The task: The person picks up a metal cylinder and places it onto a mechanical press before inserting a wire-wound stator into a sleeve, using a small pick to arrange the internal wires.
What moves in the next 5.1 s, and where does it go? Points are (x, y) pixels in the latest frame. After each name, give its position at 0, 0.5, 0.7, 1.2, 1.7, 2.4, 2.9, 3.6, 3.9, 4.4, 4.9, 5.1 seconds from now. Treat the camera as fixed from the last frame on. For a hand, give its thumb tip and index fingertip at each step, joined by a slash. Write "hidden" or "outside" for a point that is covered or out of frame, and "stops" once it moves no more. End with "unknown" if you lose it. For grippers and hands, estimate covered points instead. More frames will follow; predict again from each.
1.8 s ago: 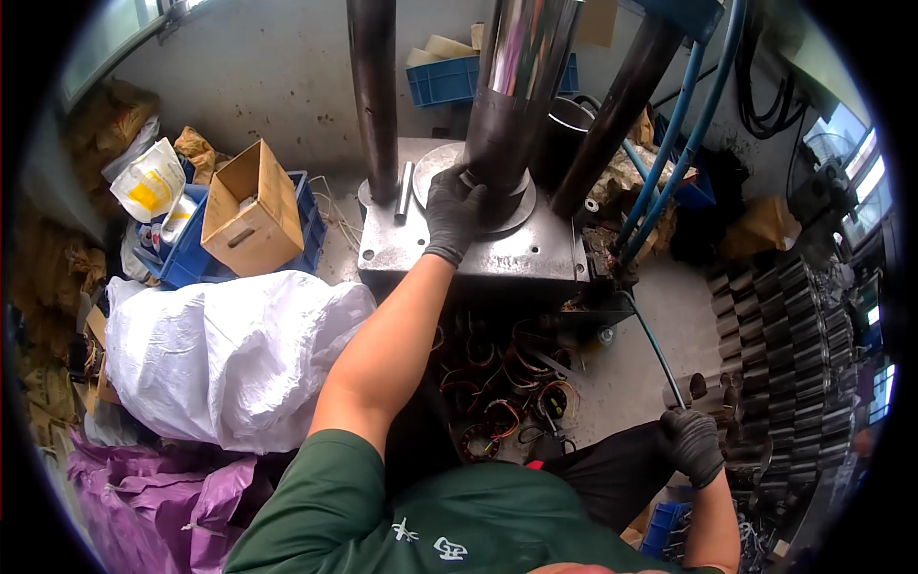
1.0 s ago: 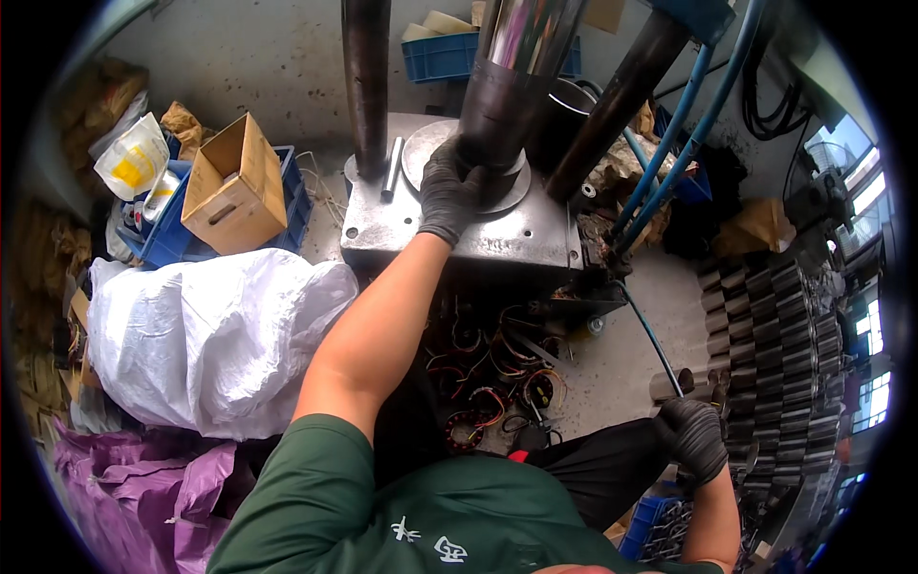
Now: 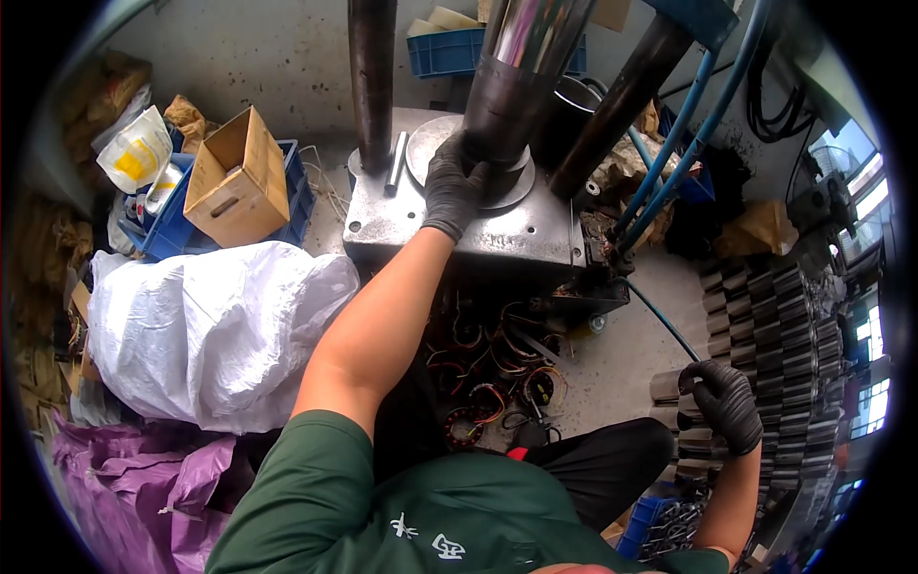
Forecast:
shiny steel cylinder sleeve with dark end: (524, 53) (527, 55) (526, 53) (529, 55) (526, 56) (523, 66) (519, 72) (521, 75) stops
blue press lever with chrome ball knob: (667, 324) (681, 312) (689, 269) (651, 344) (655, 340) (651, 340) (651, 337) (654, 330) (654, 339) (655, 330) stops
right hand: (703, 389)/(691, 380) (737, 310)/(737, 290) (762, 211)/(768, 184) (651, 432)/(650, 420) (665, 414)/(656, 403) (657, 423)/(662, 416) (657, 420)/(658, 410) (674, 408)/(668, 381) (666, 422)/(659, 412) (676, 406)/(669, 398) stops

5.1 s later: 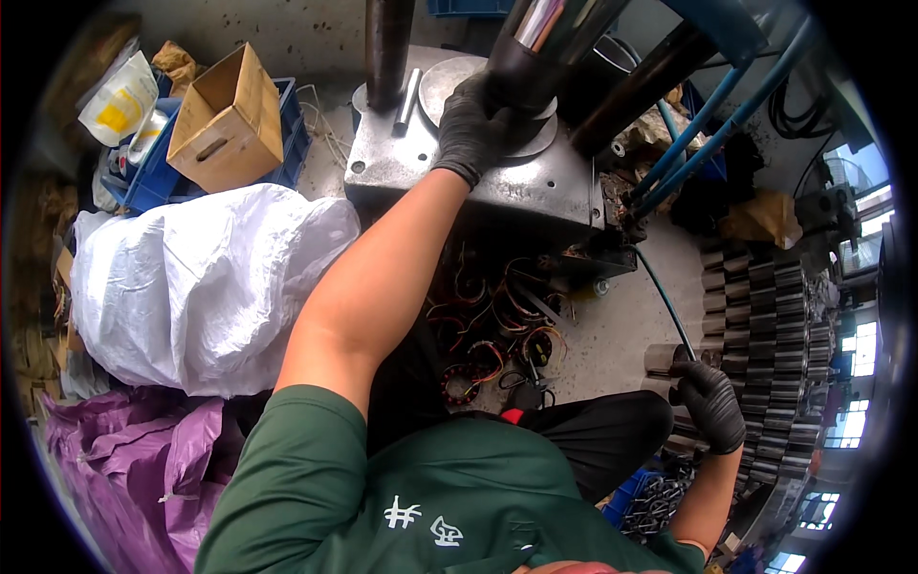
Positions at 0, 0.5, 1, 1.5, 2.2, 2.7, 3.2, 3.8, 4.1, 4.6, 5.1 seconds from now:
blue press lever with chrome ball knob: (668, 304) (668, 305) (670, 304) (670, 307) (669, 306) (670, 298) (689, 297) (705, 235) stops
left hand: (509, 112)/(494, 73) (509, 111)/(493, 71) (509, 111)/(494, 73) (513, 113)/(497, 74) (511, 112)/(496, 75) (509, 110)/(494, 73) (515, 112)/(499, 77) (424, 140)/(410, 127) (508, 243)/(517, 204) (524, 205)/(527, 171) (554, 259)/(571, 231)
right hand: (681, 385)/(674, 374) (680, 387)/(674, 374) (685, 385)/(678, 373) (683, 388)/(675, 376) (680, 395)/(672, 383) (695, 376)/(686, 365) (748, 326)/(747, 310) (791, 190)/(789, 165) (776, 170)/(779, 170) stops

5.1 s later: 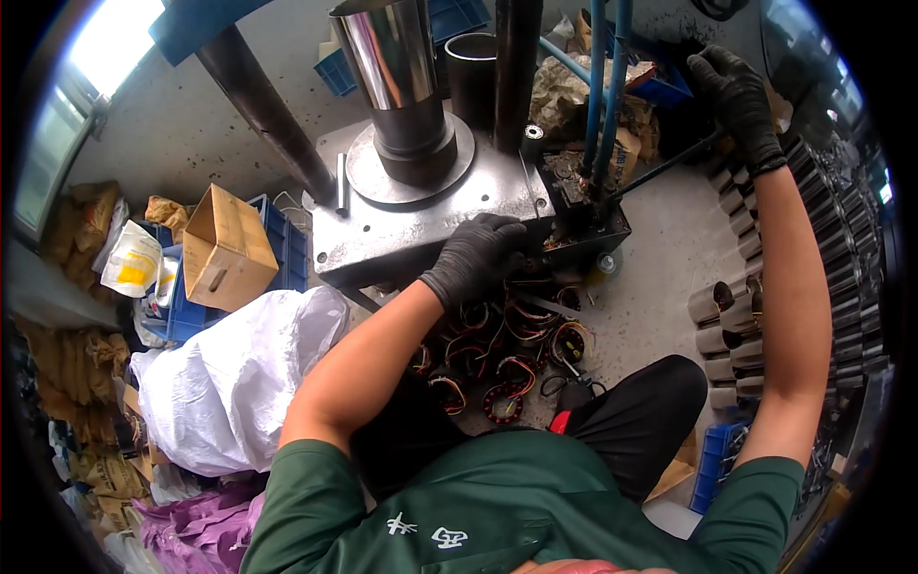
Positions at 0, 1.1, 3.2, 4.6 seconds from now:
shiny steel cylinder sleeve with dark end: (394, 79) (394, 79) (539, 245) (528, 235)
blue press lever with chrome ball knob: (670, 162) (665, 239) (686, 261) (686, 261)
left hand: (517, 264)/(524, 230) (536, 244)/(525, 234) (509, 147)/(491, 150) (456, 152)/(457, 151)
right hand: (691, 56)/(697, 56) (717, 261)/(721, 251) (582, 263)/(574, 265) (546, 292)/(535, 290)

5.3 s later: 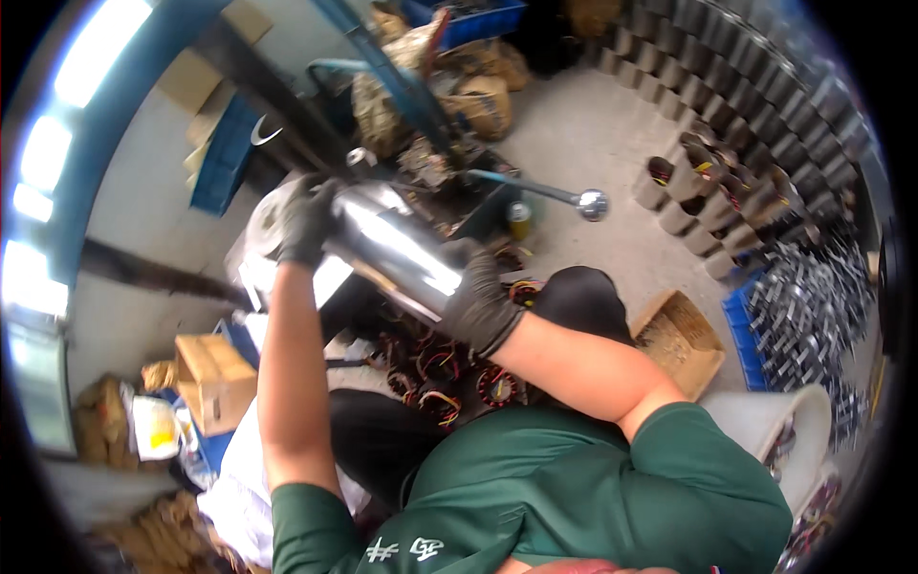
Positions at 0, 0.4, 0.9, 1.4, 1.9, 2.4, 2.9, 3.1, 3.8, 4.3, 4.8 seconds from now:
shiny steel cylinder sleeve with dark end: (397, 251) (388, 258) (398, 264) (392, 262) (372, 257) (404, 256) (395, 257) (403, 248) (371, 274) (369, 260) (385, 264)
left hand: (338, 179)/(331, 178) (338, 181)/(328, 192) (338, 172)/(327, 190) (286, 243)/(308, 236) (263, 236)/(270, 227) (346, 192)/(335, 193) (336, 185)/(326, 190) (341, 173)/(330, 186) (275, 217)/(282, 219) (330, 196)/(319, 199) (332, 192)/(317, 194)
right hand: (448, 245)/(408, 238) (437, 249)/(424, 249) (445, 266)/(443, 273) (458, 225)/(421, 241) (459, 304)/(429, 280) (441, 303)/(426, 287) (439, 301)/(420, 281) (432, 294)/(414, 289) (432, 262)/(391, 261) (406, 260)/(398, 264) (424, 266)/(417, 273)

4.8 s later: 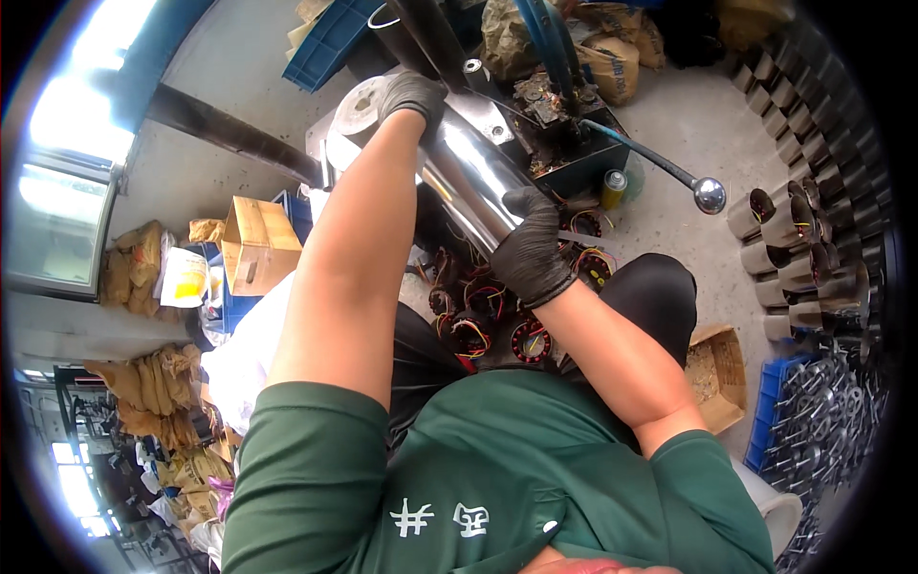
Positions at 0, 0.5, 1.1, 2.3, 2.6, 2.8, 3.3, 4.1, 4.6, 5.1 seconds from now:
shiny steel cylinder sleeve with dark end: (470, 177) (468, 172) (457, 173) (451, 174) (483, 178) (490, 182) (459, 181) (471, 181) stops
left hand: (437, 91)/(421, 90) (426, 103)/(419, 96) (427, 89)/(407, 94) (425, 88)/(409, 87) (428, 98)/(425, 89) (434, 92)/(434, 84) (369, 126)/(387, 131) (428, 108)/(421, 102) (438, 93)/(425, 89) (437, 81)/(423, 81)
right hand: (513, 189)/(502, 194) (502, 204)/(480, 184) (466, 179)/(449, 163) (461, 209)/(449, 193) (473, 208)/(464, 188) (478, 216)/(473, 186) (507, 182)/(479, 171) (482, 184)/(454, 169) (476, 163)/(457, 152) (492, 180)/(469, 167)

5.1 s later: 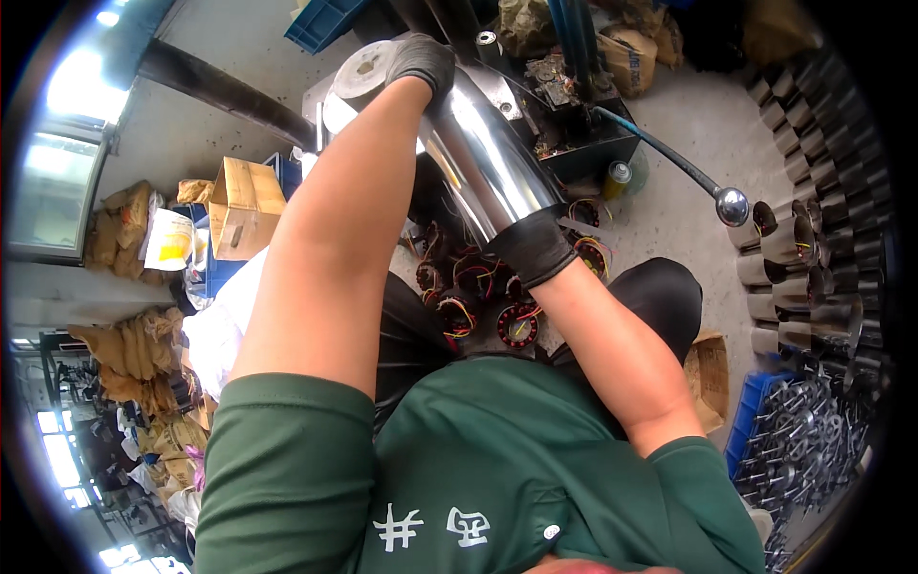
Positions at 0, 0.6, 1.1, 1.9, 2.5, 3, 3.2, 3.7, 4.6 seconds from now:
shiny steel cylinder sleeve with dark end: (485, 154) (477, 161) (475, 146) (489, 150) (509, 162) (487, 150) (458, 156) (433, 132) (495, 166)
left hand: (455, 52)/(441, 51) (397, 72)/(409, 83) (343, 80)/(358, 84) (448, 67)/(437, 63) (454, 56)/(448, 55) (403, 80)/(412, 69) (378, 83)/(388, 74) (422, 52)/(423, 56) (446, 77)/(445, 68)
right hand: (503, 158)/(480, 143) (513, 176)/(482, 156) (503, 198)/(498, 174) (496, 146)/(465, 134) (531, 173)/(481, 174) (462, 191)/(440, 187) (516, 147)/(468, 121) unknown

